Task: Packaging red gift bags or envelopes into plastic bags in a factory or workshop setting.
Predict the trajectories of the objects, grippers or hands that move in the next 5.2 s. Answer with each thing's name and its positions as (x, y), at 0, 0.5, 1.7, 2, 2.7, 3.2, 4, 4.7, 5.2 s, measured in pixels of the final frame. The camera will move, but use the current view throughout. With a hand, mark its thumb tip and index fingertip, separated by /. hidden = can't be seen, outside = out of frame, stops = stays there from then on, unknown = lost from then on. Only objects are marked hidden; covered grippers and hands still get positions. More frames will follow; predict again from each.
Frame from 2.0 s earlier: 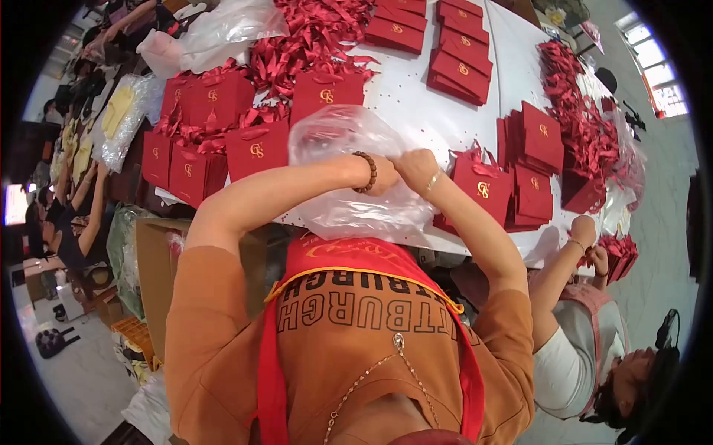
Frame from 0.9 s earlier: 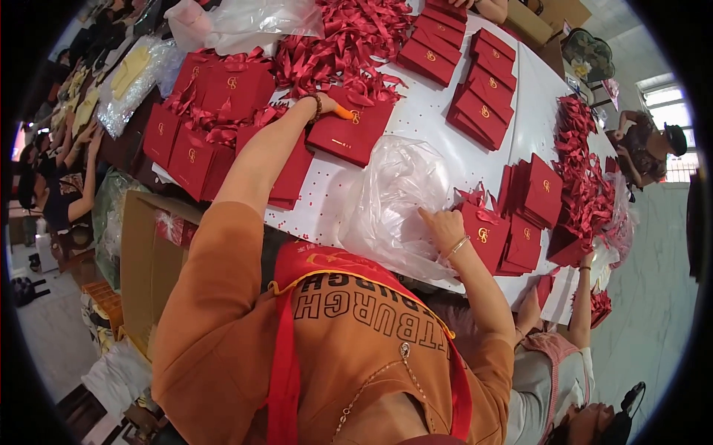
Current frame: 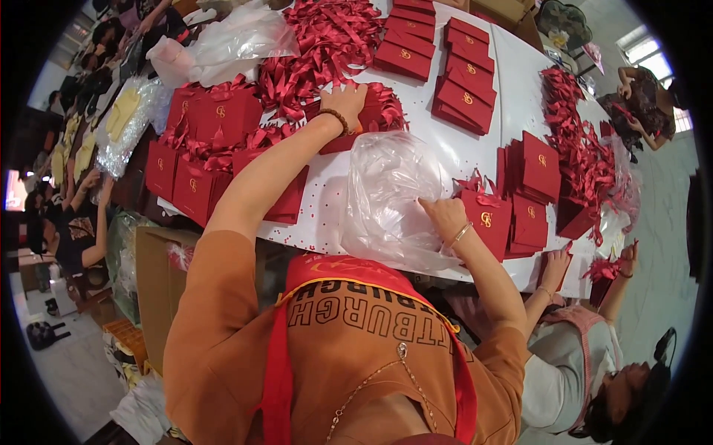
clear plastic bag: (399, 200) (376, 182) (391, 187) (386, 192) (375, 198) (361, 179) (377, 189) (364, 185) (366, 179)
stack of red gift bags: (354, 115) (314, 33) (376, 202) (361, 209) (357, 203) (361, 183) (349, 165) (353, 145) (364, 153)
left hand: (356, 117)/(359, 93) (324, 12)/outside (376, 197)/(391, 177) (375, 194)/(380, 162) (364, 182)/(371, 165) (367, 171)/(371, 159) (351, 142)/(356, 134) (342, 115)/(350, 100) (352, 132)/(357, 116)
right hand: (433, 210)/(421, 197) (425, 189)/(420, 184) (431, 195)/(420, 154) (420, 200)/(417, 165) (408, 227)/(428, 205) (357, 252)/(358, 232) (379, 256)/(385, 230) (347, 272)/(366, 258) (337, 251)/(335, 222)

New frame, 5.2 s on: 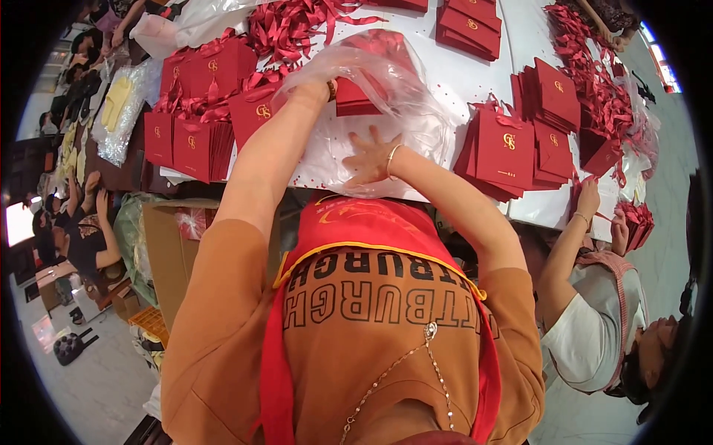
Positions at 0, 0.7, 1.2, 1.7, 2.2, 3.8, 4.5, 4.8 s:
clear plastic bag: (373, 111) (360, 106) (356, 116) (385, 93) (361, 91) (375, 118) (381, 131) (382, 132)
stack of red gift bags: (368, 87) (345, 90) (363, 105) (349, 93) (327, 88) (365, 114) (365, 132) (368, 133)
left hand: (351, 64)/(355, 49) (331, 56)/(334, 45) (346, 81)/(349, 69) (346, 70)/(350, 62) (311, 63)/(313, 61) (371, 84)/(375, 72) (367, 106)/(372, 94) (362, 117)/(367, 103)
right hand: (349, 190)/(345, 161) (358, 159)/(354, 145) (309, 101)/(311, 104) (446, 108)/(430, 83) (403, 130)/(400, 131) (365, 197)/(354, 153) (381, 205)/(364, 179) (401, 164)/(406, 164)

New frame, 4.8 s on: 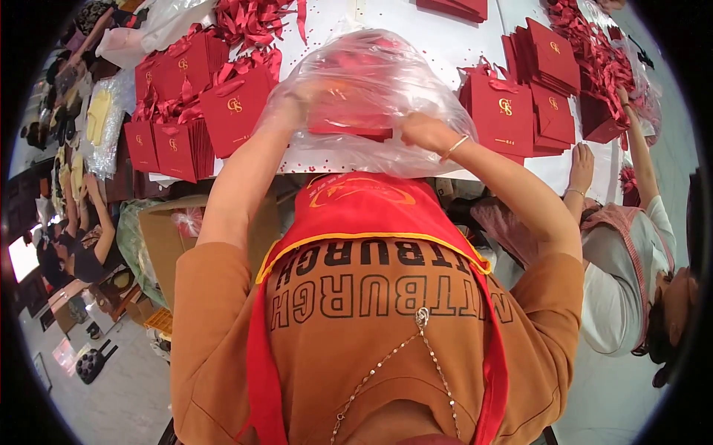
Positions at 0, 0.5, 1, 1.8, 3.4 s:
clear plastic bag: (368, 106) (367, 105) (368, 102) (369, 88) (355, 108)
left hand: (342, 94)/(347, 78) (353, 83)/(357, 69) (356, 92)/(360, 76) (351, 85)/(339, 64) unknown
right hand: (391, 138)/(397, 137) (361, 109)/(361, 106) (364, 102)/(373, 100) (359, 63)/(332, 67) (362, 190)/(355, 184)

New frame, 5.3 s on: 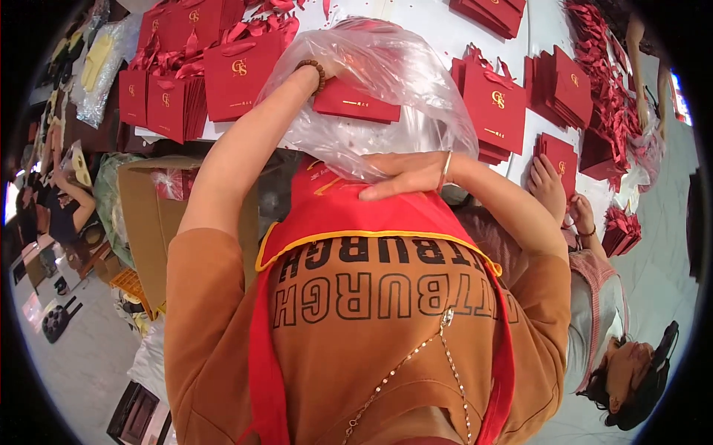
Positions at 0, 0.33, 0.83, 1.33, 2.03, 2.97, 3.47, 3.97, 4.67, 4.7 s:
clear plastic bag: (373, 100) (366, 107) (373, 100) (358, 106) (352, 118) (361, 126) (373, 117) (376, 112) (378, 120) (377, 120)
stack of red gift bags: hidden (359, 90) (361, 87) (360, 94) (348, 121) (350, 127) (363, 119) (358, 114) stops
right hand: (365, 198)/(352, 164) (349, 127)/(354, 119) (385, 105)/(395, 98) (366, 67)/(386, 20) (408, 22)/(396, 28) (397, 19)/(397, 10) (415, 141)/(417, 139) (395, 97)/(379, 88) (375, 149)/(375, 139) (371, 160)/(372, 150)

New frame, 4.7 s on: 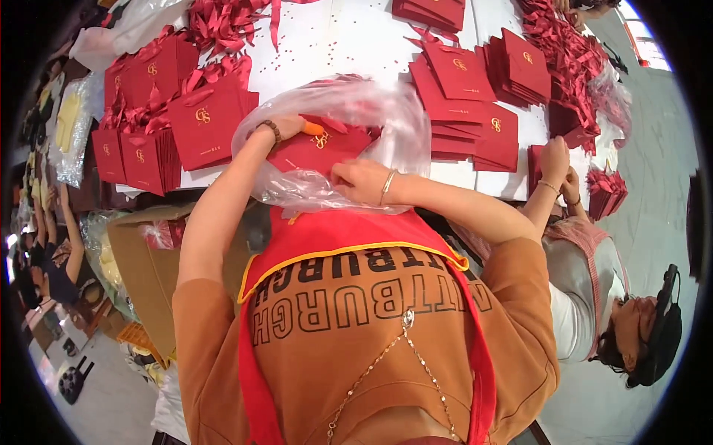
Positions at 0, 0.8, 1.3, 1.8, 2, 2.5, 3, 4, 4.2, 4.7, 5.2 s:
clear plastic bag: (340, 142) (330, 119) (338, 121) (338, 120) (339, 123) (340, 121) (323, 99) stops
stack of red gift bags: (321, 145) (311, 118) (326, 114) (327, 119) (328, 119) (317, 119) (304, 103) (304, 94) stops
stack of red gift bags: (208, 123) (208, 123) (208, 123) (208, 123) (208, 123) (208, 123) (208, 123) (217, 129) (218, 131) (234, 124) (228, 116)
left hand: (320, 124)/(312, 103) (315, 103)/(307, 94) (321, 91)/(313, 79) (317, 89)/(309, 76) (317, 90)/(311, 79) (319, 79)/(312, 66) (299, 41)/(305, 46) (196, 128)/(179, 127) (205, 130)/(199, 122) (223, 120)/(222, 104) (227, 121)/(203, 99)
right hand: (341, 181)/(341, 172) (332, 116)/(346, 121) (358, 181)/(360, 171) (349, 127)/(360, 108) (338, 130)/(360, 104) (325, 137)/(351, 89) (324, 136)/(317, 87) (320, 145)/(321, 91) unknown

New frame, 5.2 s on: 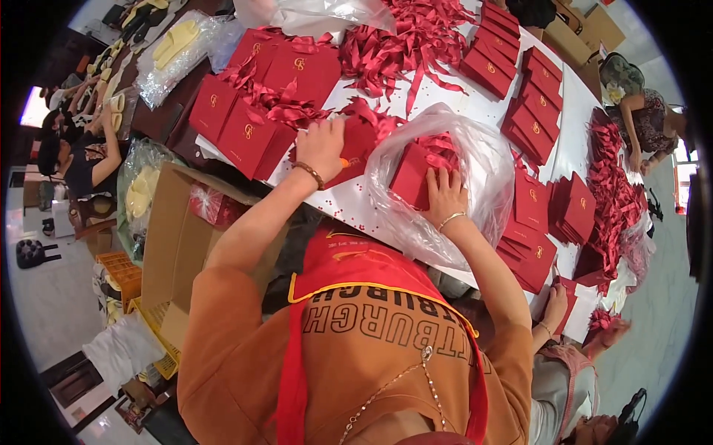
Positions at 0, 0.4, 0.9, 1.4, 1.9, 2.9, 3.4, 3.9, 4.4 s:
stack of red gift bags: (343, 150) (328, 135) (334, 161) (298, 172) (327, 152) (341, 115) (319, 123) (337, 144) (339, 156)
left hand: (343, 155)/(335, 125) (319, 141)/(308, 106) (301, 160)/(330, 131) (283, 153)/(306, 142) (308, 83)/(343, 99) (280, 121)/(290, 103) (293, 123)/(291, 97) (338, 146)/(332, 118) (342, 160)/(331, 109)
right hand: (415, 214)/(432, 168) (421, 211)/(438, 174) (354, 189)/(392, 94) (293, 182)/(313, 156) (330, 181)/(351, 162) (344, 148)/(384, 132) (322, 168)/(358, 141) (404, 122)/(410, 117) (340, 129)/(355, 113)

